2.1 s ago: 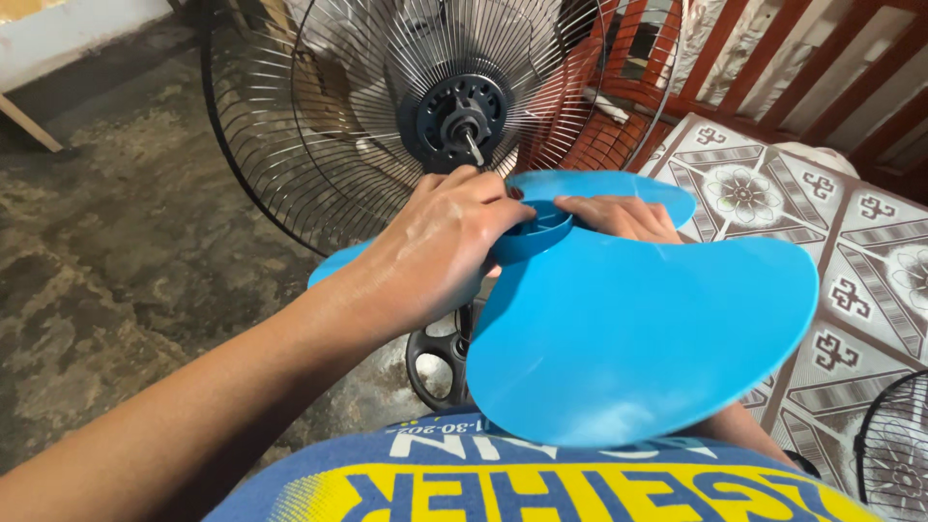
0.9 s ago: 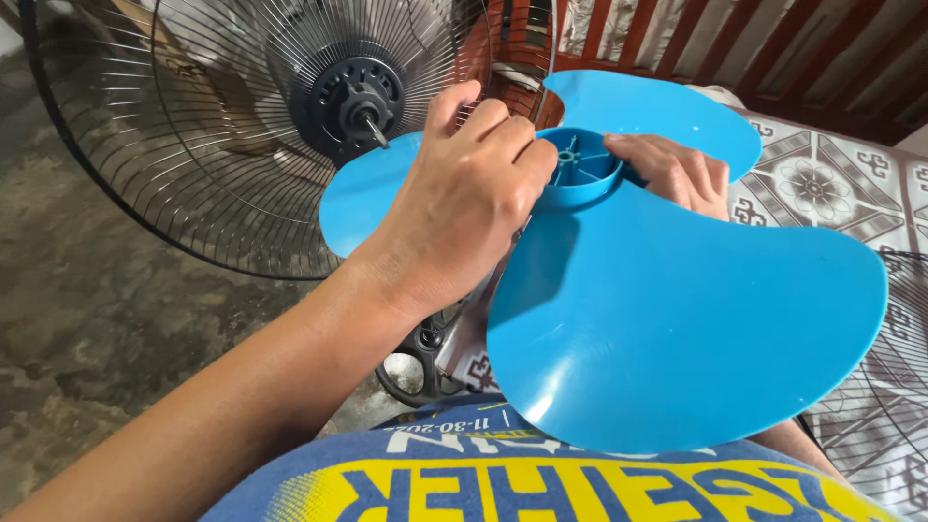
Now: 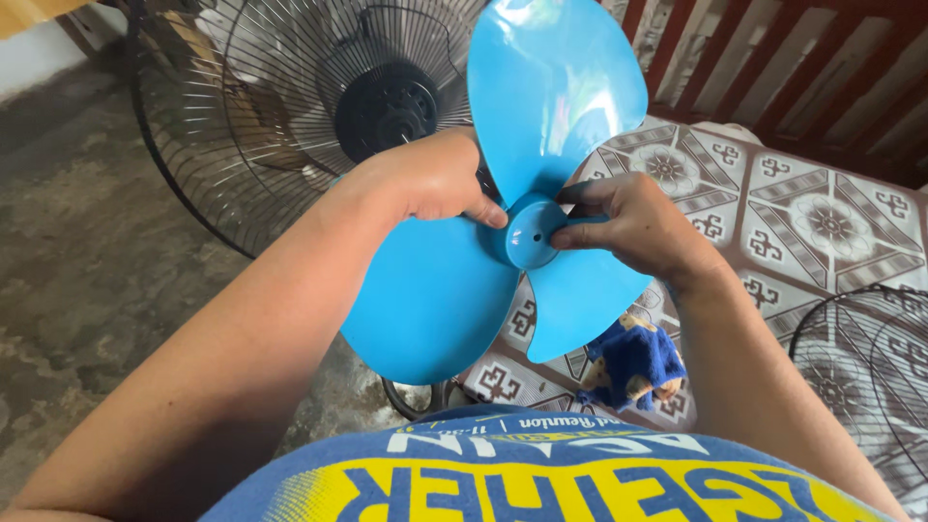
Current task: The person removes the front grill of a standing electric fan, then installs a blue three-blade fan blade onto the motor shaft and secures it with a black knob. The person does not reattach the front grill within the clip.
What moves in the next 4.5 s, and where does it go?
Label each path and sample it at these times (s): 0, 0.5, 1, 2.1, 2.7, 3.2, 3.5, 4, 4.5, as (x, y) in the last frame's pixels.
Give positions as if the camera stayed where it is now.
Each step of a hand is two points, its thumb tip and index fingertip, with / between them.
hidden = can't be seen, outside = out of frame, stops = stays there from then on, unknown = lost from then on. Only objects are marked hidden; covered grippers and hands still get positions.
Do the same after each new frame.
blue three-blade fan blade: (531, 233) (509, 238) (487, 253) (470, 228) (426, 176) (419, 169) (417, 176) (421, 186) (437, 181)
left hand: (501, 225)/(508, 180) (484, 229)/(492, 191) (466, 232)/(473, 211) (455, 268)/(452, 198) (421, 229)/(407, 164) (410, 212)/(399, 155) (408, 227)/(396, 172) (256, 134)/(237, 107) (332, 137)/(361, 160)
right hand: (560, 244)/(553, 204) (531, 243)/(525, 216) (511, 276)/(502, 250) (483, 237)/(484, 233) (440, 199)/(453, 178) (430, 191)/(441, 168) (430, 199)/(437, 172) (438, 204)/(440, 170) (455, 196)/(457, 162)

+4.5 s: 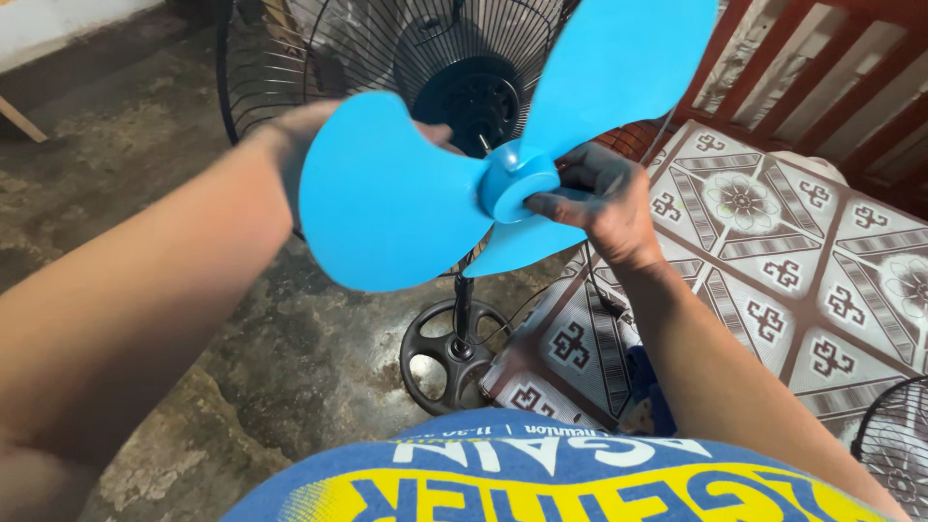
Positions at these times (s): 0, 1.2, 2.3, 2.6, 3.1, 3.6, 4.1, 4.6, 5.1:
blue three-blade fan blade: (518, 181) (516, 200) (515, 193) (518, 191) (526, 184) (517, 177) (512, 175) (514, 182) (524, 170)
left hand: (415, 119)/(440, 148) (490, 166)/(500, 184) (488, 171)/(509, 188) (480, 154)/(498, 183) (465, 177)/(437, 141) (498, 185)/(477, 164) (494, 181)/(472, 149) (489, 182)/(483, 131) (515, 88)/(525, 3)
right hand: (537, 202)/(541, 163) (533, 233)/(558, 172) (522, 222)/(547, 172) (523, 221)/(550, 170) (529, 213)/(540, 170) (526, 198)/(542, 166) (513, 200)/(561, 163) (491, 208)/(538, 154) (490, 205)/(542, 145)

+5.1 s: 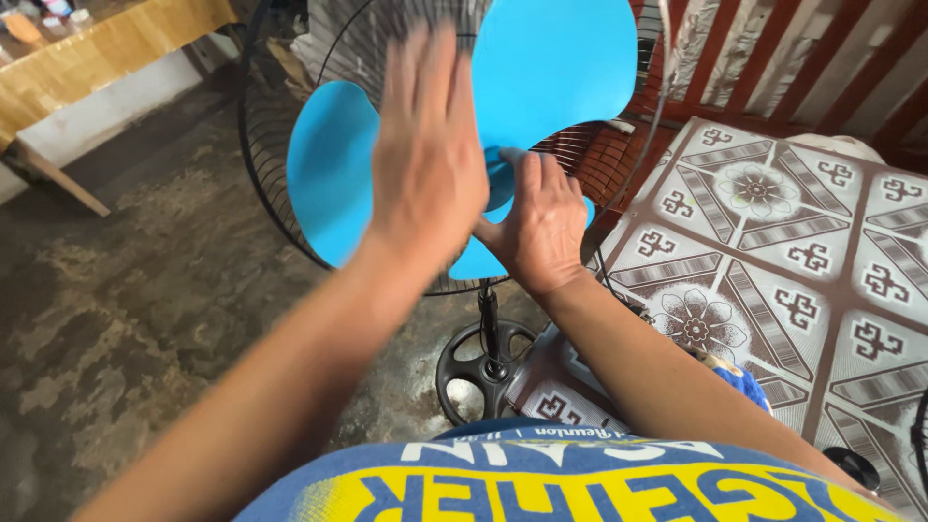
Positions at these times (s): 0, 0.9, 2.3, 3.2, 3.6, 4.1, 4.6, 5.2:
blue three-blade fan blade: (496, 177) (483, 178) (484, 174) (480, 160) (479, 163) (477, 167) (478, 158) (471, 157)
left hand: (465, 108)/(458, 43) (428, 273)/(419, 280) (426, 289)/(418, 291) (424, 300)/(421, 297) (444, 299)/(446, 305) (483, 179)/(487, 140) (477, 176)/(495, 145) (481, 176)/(475, 175)
right hand: (472, 211)/(507, 153) (464, 212)/(492, 151) (467, 209)/(490, 152) (454, 185)/(504, 138) (460, 201)/(496, 139) (488, 181)/(501, 174) (489, 177)/(505, 183) (492, 199)/(495, 177)

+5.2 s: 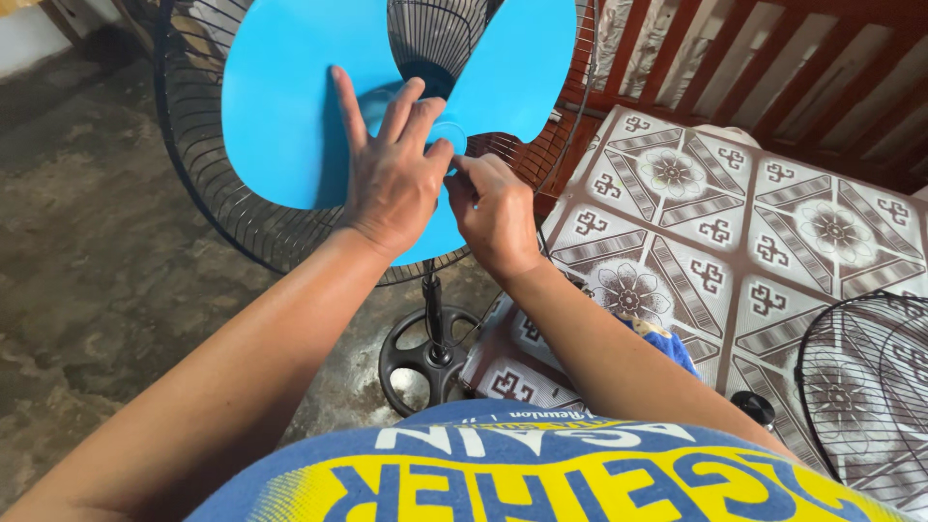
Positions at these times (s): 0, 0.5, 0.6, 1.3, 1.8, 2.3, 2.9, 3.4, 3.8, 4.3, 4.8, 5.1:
black round knob: (751, 410) (751, 410) (751, 410) (751, 410) (751, 410) (648, 316) (496, 178) (451, 163) stops
left hand: (441, 159)/(434, 158) (440, 156)/(432, 158) (442, 154)/(433, 156) (439, 152)/(429, 163) (439, 149)/(429, 159) (433, 156)/(426, 150) (422, 145)/(426, 111) (412, 148)/(416, 133) (418, 149)/(421, 131) (408, 147)/(414, 134) stops
right hand: (453, 182)/(455, 160) (453, 183)/(451, 156) (454, 184)/(451, 156) (537, 224)/(538, 190) (733, 368)/(746, 337) (723, 405)/(740, 402) (476, 207)/(508, 163) (428, 183)/(462, 150) (436, 177)/(473, 144) (433, 179)/(467, 143) (439, 181)/(458, 141) (443, 179)/(461, 143)

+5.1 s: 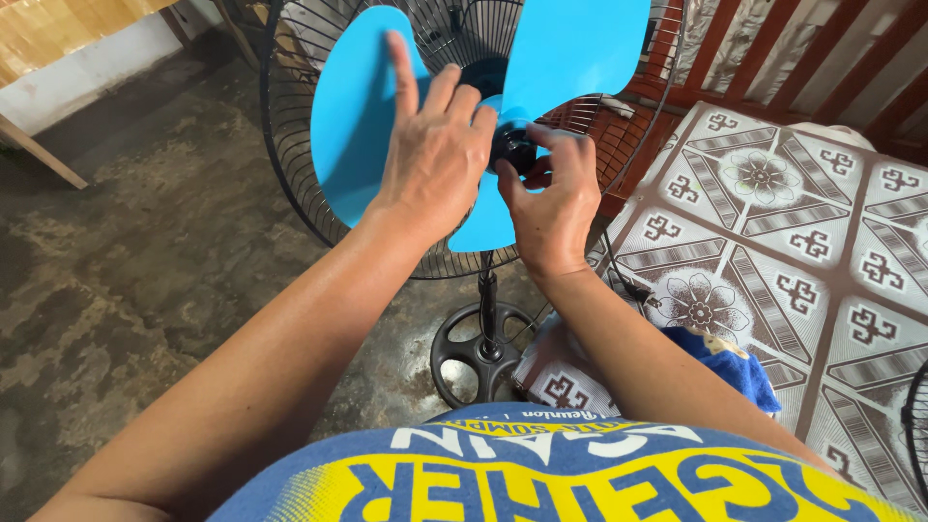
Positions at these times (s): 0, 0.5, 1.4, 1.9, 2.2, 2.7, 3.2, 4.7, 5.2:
left hand: (473, 141)/(475, 120) (464, 133)/(474, 120) (460, 131)/(468, 123) (460, 130)/(466, 123) (456, 133)/(467, 119) (431, 128)/(444, 107) (441, 117)/(443, 119) stops
right hand: (501, 170)/(522, 134) (512, 180)/(509, 145) (493, 174)/(515, 138) (506, 181)/(484, 151) (490, 171)/(515, 133) (484, 180)/(493, 145) (494, 169)/(526, 134) (489, 174)/(527, 135) (501, 178)/(499, 145)

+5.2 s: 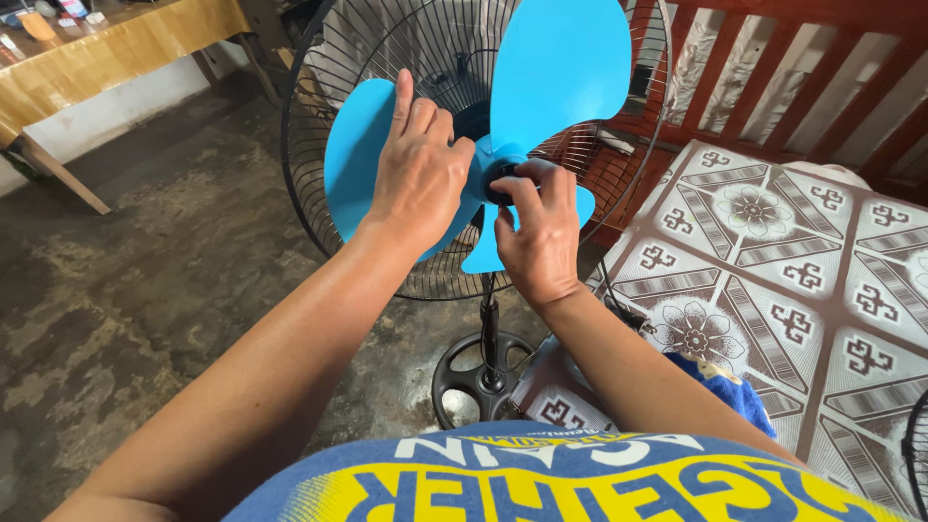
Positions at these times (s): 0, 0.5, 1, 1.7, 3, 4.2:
right hand: (504, 211)/(502, 181) (496, 201)/(518, 174) (498, 205)/(510, 176) (480, 255)/(479, 224) (494, 206)/(508, 175) (487, 189)/(527, 180)

